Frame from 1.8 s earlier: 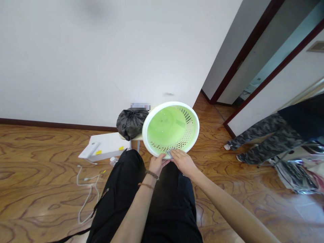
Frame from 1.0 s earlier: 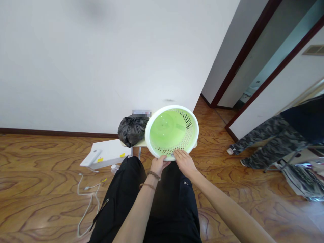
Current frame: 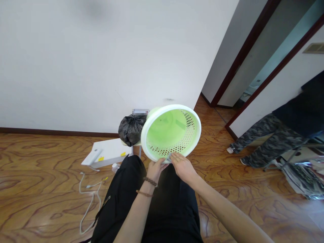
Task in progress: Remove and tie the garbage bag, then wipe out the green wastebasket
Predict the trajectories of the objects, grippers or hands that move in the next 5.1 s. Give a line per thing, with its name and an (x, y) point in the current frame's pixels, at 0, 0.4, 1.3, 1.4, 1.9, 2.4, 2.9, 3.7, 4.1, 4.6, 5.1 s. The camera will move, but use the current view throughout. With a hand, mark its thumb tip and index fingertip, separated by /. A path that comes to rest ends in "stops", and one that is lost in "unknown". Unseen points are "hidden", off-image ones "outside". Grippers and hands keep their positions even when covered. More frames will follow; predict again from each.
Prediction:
small gray cloth: (169, 159) (169, 158) (173, 153) (173, 152) (172, 149) (177, 150) (169, 154) (170, 157) (174, 155) (173, 155) (170, 161)
left hand: (166, 158)/(165, 155) (166, 158)/(165, 155) (168, 155)/(168, 152) (168, 153)/(168, 151) (168, 150)/(167, 149) (167, 154)/(165, 152) (167, 153)/(167, 151) (164, 153)/(164, 153) (165, 152)/(166, 153) (166, 154)/(166, 152) (168, 162)/(166, 157)
right hand: (175, 161)/(171, 155) (174, 160)/(171, 154) (175, 156)/(173, 152) (175, 154)/(173, 150) (174, 150)/(172, 148) (180, 153)/(177, 149) (173, 158)/(169, 151) (174, 161)/(171, 155) (176, 158)/(174, 156) (177, 159)/(173, 153) (174, 165)/(172, 156)

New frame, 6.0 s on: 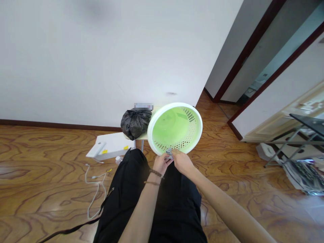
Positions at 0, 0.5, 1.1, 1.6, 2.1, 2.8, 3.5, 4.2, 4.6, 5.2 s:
green wastebasket with white rim: (175, 130) (176, 130) (171, 125) (174, 128) (176, 130) (176, 128) (176, 129) (177, 129) (176, 124) (177, 114)
small gray cloth: (170, 153) (169, 152) (172, 147) (171, 150) (170, 152) (186, 144) (180, 150) (181, 152) hidden hidden
left hand: (170, 155)/(168, 151) (171, 155)/(169, 151) (163, 144)/(161, 143) (167, 151)/(166, 148) (170, 150)/(168, 149) (170, 146)/(168, 145) (170, 147)/(168, 146) (170, 147)/(169, 146) (171, 142)/(169, 141) (159, 105)/(157, 93)
right hand: (177, 155)/(172, 152) (175, 158)/(171, 151) (177, 152)/(173, 147) (176, 157)/(172, 150) (178, 158)/(174, 150) (189, 148)/(187, 142) (180, 157)/(180, 148) (183, 157)/(180, 149) (182, 148)/(179, 142) (180, 136)/(177, 131)

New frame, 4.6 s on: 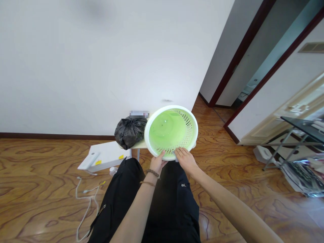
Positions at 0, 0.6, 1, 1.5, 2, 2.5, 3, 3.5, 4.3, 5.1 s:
green wastebasket with white rim: (171, 132) (172, 122) (166, 117) (163, 112) (164, 112) stops
small gray cloth: hidden hidden hidden (167, 131) (167, 132) (170, 128) (170, 125) (163, 129) (164, 126) (164, 129)
left hand: (167, 151)/(164, 150) (154, 114)/(151, 102) (166, 97)/(169, 93) (163, 95)/(162, 94) (164, 97)/(169, 93) (161, 96)/(164, 95) (162, 95)/(166, 91) (164, 93)/(164, 91) stops
right hand: (178, 156)/(174, 150) (175, 143)/(173, 139) (172, 136)/(170, 132) (169, 130)/(167, 127) (169, 131)/(166, 128) (171, 129)/(170, 127) (166, 132)/(165, 127) (164, 131)/(162, 127) (163, 130)/(164, 126) (165, 131)/(164, 128)

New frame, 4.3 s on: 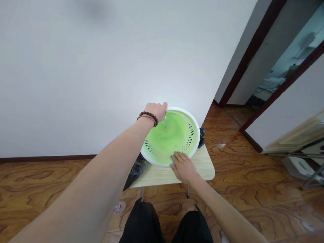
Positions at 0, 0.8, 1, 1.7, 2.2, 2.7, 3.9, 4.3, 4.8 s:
small gray cloth: (173, 158) (172, 161) (178, 158) (169, 160) (172, 159) (160, 161) (160, 162) (174, 162) (160, 165)
right hand: (171, 165)/(173, 156) (175, 166)/(172, 158) (182, 163)/(179, 156) (174, 166)/(170, 158) (176, 166)/(172, 158) (162, 166)/(160, 159) (162, 167)/(161, 158) (180, 168)/(174, 160) (162, 165)/(160, 158)

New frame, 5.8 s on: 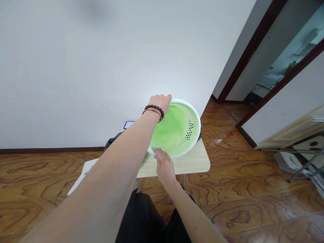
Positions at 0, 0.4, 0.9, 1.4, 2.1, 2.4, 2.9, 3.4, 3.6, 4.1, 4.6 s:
small gray cloth: (156, 153) (175, 153) (174, 153) (175, 153) (176, 157) (181, 151) (172, 157) (164, 159) (177, 155) (164, 160) (171, 158)
right hand: (159, 158)/(155, 150) (182, 159)/(174, 152) (177, 158)/(172, 152) (177, 158)/(173, 152) (181, 157)/(174, 153) (184, 153)/(180, 149) (178, 159)/(171, 153) (169, 160)/(164, 153) (181, 157)/(175, 151) (170, 162)/(163, 153) (176, 160)/(171, 152)

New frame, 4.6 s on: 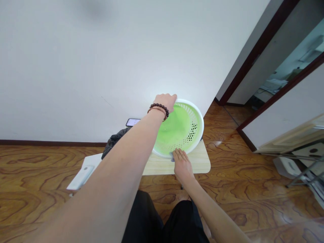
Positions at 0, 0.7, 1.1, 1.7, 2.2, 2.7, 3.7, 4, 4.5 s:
small gray cloth: (173, 157) (178, 153) (164, 156) (166, 159) (171, 157) (174, 155) (179, 156) (181, 157) (171, 156)
left hand: (172, 105)/(173, 101) (172, 106)/(174, 101) (172, 105)/(172, 101) (173, 106)/(174, 101) (167, 110)/(159, 107) (170, 105)/(177, 94) (170, 103)/(175, 97) (171, 105)/(173, 100) (173, 107)/(174, 104)
right hand: (177, 160)/(173, 151) (182, 158)/(178, 151) (165, 161)/(165, 150) (172, 160)/(168, 151) (175, 160)/(171, 152) (180, 158)/(175, 151) (184, 156)/(178, 151) (181, 158)/(178, 150) (172, 157)/(171, 150)

